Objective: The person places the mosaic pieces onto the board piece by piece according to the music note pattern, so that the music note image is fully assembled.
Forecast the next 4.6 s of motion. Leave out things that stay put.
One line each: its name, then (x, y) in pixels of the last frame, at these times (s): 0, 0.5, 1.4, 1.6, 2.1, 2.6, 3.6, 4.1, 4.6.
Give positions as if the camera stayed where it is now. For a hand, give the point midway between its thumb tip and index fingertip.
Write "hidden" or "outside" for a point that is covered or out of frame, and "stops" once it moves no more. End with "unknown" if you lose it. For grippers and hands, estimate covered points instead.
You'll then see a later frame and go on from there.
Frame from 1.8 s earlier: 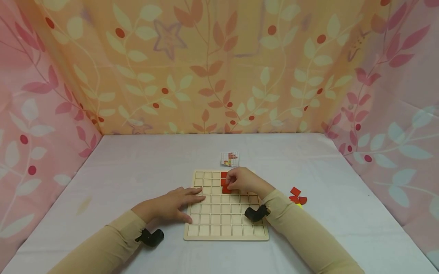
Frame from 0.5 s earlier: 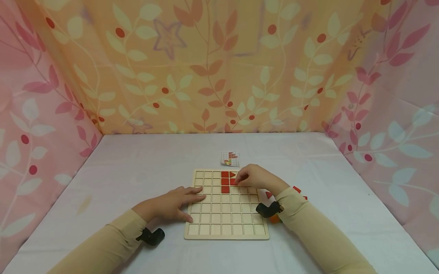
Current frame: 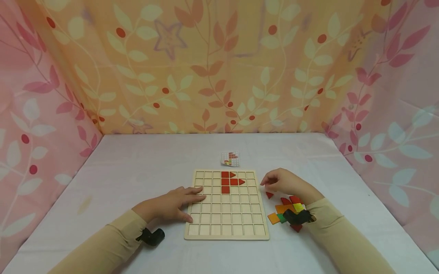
red square tile: (294, 199) (294, 199) (295, 200) (297, 200) (292, 192) (268, 179) (235, 187) (234, 190) (235, 190)
right hand: (263, 189) (282, 193) (296, 201) (297, 202) (292, 192) (269, 180) (237, 186) (236, 189) (236, 189)

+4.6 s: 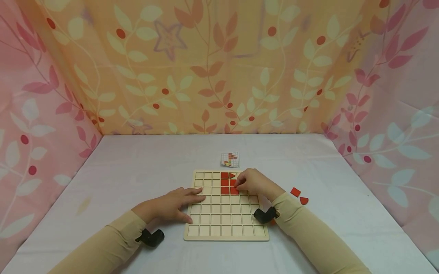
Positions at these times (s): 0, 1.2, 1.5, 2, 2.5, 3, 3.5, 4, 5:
red square tile: (296, 193) (296, 193) (296, 193) (296, 192) (294, 192) (291, 189) (269, 184) (249, 186) (243, 190)
right hand: (235, 190) (287, 184) (294, 188) (297, 194) (296, 195) (293, 190) (271, 184) (249, 185) (244, 189)

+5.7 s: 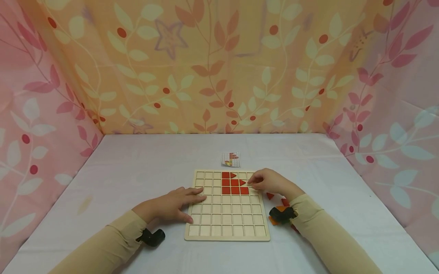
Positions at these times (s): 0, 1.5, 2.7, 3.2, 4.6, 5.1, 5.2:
red triangle tile: (270, 196) (269, 195) (252, 190) stops
orange square tile: (281, 210) (281, 210) hidden hidden (281, 210) (278, 204) (274, 199)
right hand: (250, 187) (268, 195) (253, 192) (254, 192) (281, 211) (277, 203) (274, 199)

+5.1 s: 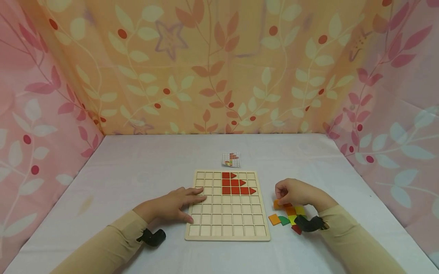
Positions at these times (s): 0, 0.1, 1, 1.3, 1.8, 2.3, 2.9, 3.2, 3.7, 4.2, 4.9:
orange square tile: (279, 204) (274, 199) (231, 195) (228, 197) stops
light green square tile: (302, 218) (302, 218) (302, 218) (302, 218) (302, 218) (302, 218) (302, 218) (302, 218) (303, 219) (303, 218) (296, 206)
right hand: (277, 203) (274, 199) (232, 194) (228, 195) (226, 197) (231, 195) (266, 194) (281, 201) (300, 216) (300, 221) (292, 205)

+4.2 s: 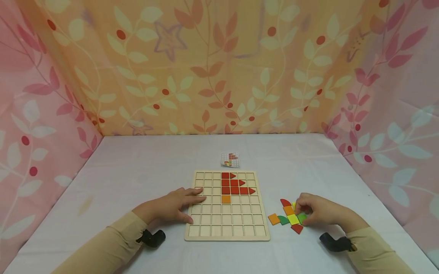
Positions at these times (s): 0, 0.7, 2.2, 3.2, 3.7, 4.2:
light green square tile: (303, 218) (295, 205) (227, 207) stops
right hand: (299, 220) (291, 205) (227, 206) (228, 207) (240, 199) (268, 201)

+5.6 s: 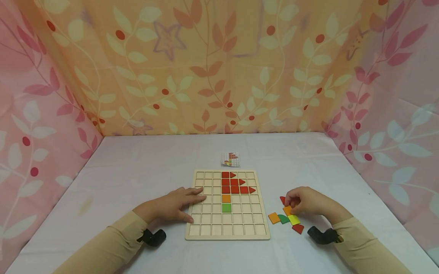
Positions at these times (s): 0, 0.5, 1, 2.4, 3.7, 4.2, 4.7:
orange square tile: (288, 210) (289, 210) (272, 201) (227, 214) (227, 218) stops
right hand: (289, 211) (289, 210) (272, 202) (227, 213) (232, 213) (266, 199) (283, 201)

